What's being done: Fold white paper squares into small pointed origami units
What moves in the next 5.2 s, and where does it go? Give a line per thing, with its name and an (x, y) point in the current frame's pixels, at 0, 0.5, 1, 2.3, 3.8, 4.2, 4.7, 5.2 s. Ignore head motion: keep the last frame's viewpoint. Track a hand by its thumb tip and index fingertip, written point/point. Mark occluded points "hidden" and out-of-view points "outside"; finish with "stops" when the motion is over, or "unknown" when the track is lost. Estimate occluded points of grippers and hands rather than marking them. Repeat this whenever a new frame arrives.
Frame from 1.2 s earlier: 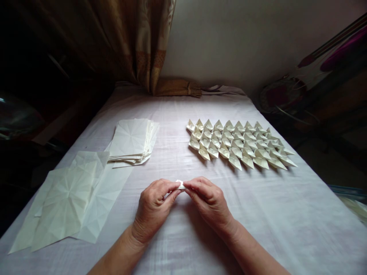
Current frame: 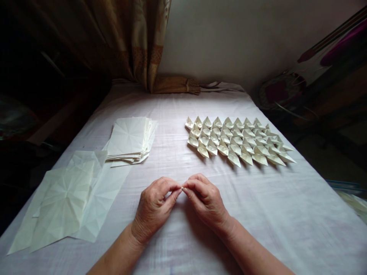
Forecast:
small folded white paper unit: (182, 188) (182, 188) (181, 188) (181, 188) (181, 189) (182, 188) (181, 180) (175, 185)
left hand: (178, 189)/(181, 192) (178, 188)/(179, 191) (176, 187)/(177, 190) (176, 189)/(178, 187) (176, 189)/(179, 191) (173, 189)/(178, 186) (173, 184)/(173, 183) (177, 184)/(177, 188)
right hand: (186, 188)/(182, 191) (184, 189)/(185, 193) (188, 188)/(188, 192) (188, 187)/(187, 190) (188, 189)/(187, 194) (190, 186)/(189, 188) (195, 185)/(187, 183) (187, 193)/(180, 189)

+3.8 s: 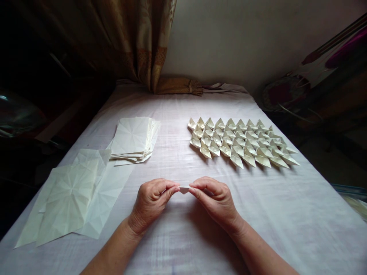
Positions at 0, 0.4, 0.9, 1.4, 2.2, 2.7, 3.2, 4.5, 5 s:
small folded white paper unit: (184, 189) (185, 187) (184, 179) (177, 184) (182, 189) (181, 186) (183, 184) (188, 192) (188, 195)
left hand: (179, 188)/(181, 190) (176, 188)/(180, 186) (176, 183)/(175, 182) (180, 183)/(180, 188) (183, 192)/(183, 197) (183, 190)/(185, 191) (183, 188)/(187, 185) (185, 194)/(191, 199) (186, 193)/(188, 206)
right hand: (191, 189)/(190, 193) (192, 186)/(192, 188) (198, 185)/(190, 183) (190, 192)/(183, 188) (188, 188)/(185, 189) (189, 189)/(186, 190) (187, 189)/(190, 195) (189, 185)/(188, 195) (189, 187)/(191, 198)

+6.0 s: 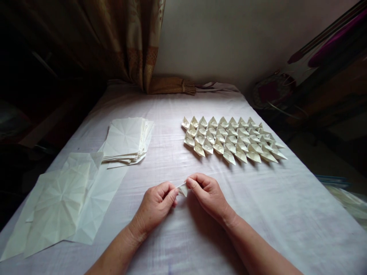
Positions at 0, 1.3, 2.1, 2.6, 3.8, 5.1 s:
small folded white paper unit: (182, 189) (179, 188) (176, 183) (175, 182) (178, 185) (179, 187)
left hand: (179, 189)/(175, 202) (177, 188)/(178, 192) (174, 183)/(175, 181) (176, 185)/(175, 179) (171, 189)/(175, 179) (181, 194)/(183, 193)
right hand: (188, 179)/(189, 190) (184, 188)/(182, 194) (184, 188)/(176, 183) (181, 191)/(175, 184) (189, 185)/(180, 183) (183, 188)/(180, 191)

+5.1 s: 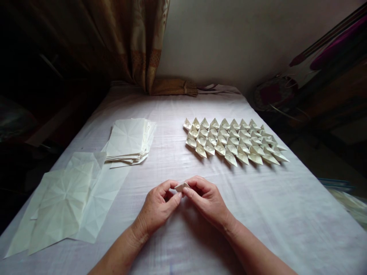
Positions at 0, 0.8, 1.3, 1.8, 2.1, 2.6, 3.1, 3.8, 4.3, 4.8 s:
left hand: (183, 194)/(184, 193) (176, 186)/(178, 177) (182, 189)/(180, 189) (181, 191)/(178, 194) (182, 193)/(177, 196) (181, 194)/(178, 199) (184, 197)/(180, 198) (179, 187)/(175, 199) (182, 189)/(179, 193) (179, 187)/(175, 185)
right hand: (184, 188)/(182, 191) (184, 194)/(177, 190) (185, 189)/(182, 195) (183, 191)/(182, 197) (182, 192)/(185, 200) (186, 192)/(185, 198) (187, 187)/(188, 193) (184, 190)/(181, 183) (186, 186)/(183, 185) (186, 188)/(186, 174)

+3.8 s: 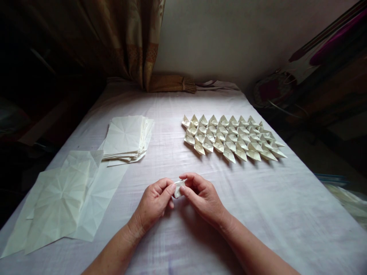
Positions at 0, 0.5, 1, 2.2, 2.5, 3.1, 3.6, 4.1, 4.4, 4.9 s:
small folded white paper unit: (179, 188) (178, 185) (178, 181) (174, 189) (173, 189) (173, 188) (172, 193) stops
left hand: (178, 185)/(174, 197) (181, 187)/(178, 191) (178, 185)/(174, 183) (170, 190)/(173, 190) (169, 209)/(175, 191) (171, 210)/(178, 195) (170, 211)/(174, 201) (170, 210)/(174, 198) stops
right hand: (183, 187)/(179, 180) (184, 184)/(182, 183) (184, 186)/(185, 172) (180, 185)/(179, 191) (180, 192)/(173, 188) (181, 199)/(175, 187) (175, 197)/(170, 185) (173, 193)/(169, 182) (176, 197)/(172, 183) (174, 190)/(170, 178)

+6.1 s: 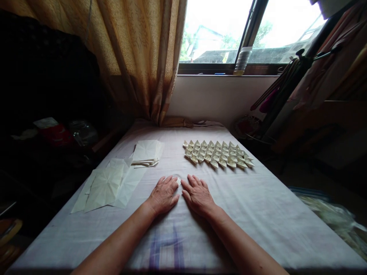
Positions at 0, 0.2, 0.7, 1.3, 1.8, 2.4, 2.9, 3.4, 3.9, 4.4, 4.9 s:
small folded white paper unit: (178, 181) (178, 181) (177, 181) (176, 182) (177, 183) (177, 181) (179, 183) (175, 170) stops
left hand: (176, 195)/(179, 186) (177, 194)/(179, 186) (178, 195)/(179, 187) (176, 196)/(178, 187) (175, 197)/(178, 190) (175, 191)/(178, 187) (176, 186)/(174, 183) (176, 166)/(175, 169) (173, 165)/(172, 168) stops
right hand: (182, 191)/(181, 181) (182, 191)/(180, 181) (182, 193)/(180, 182) (179, 192)/(177, 182) (177, 187)/(175, 183) (182, 186)/(180, 181) (181, 186)/(180, 182) (176, 169)/(174, 171) stops

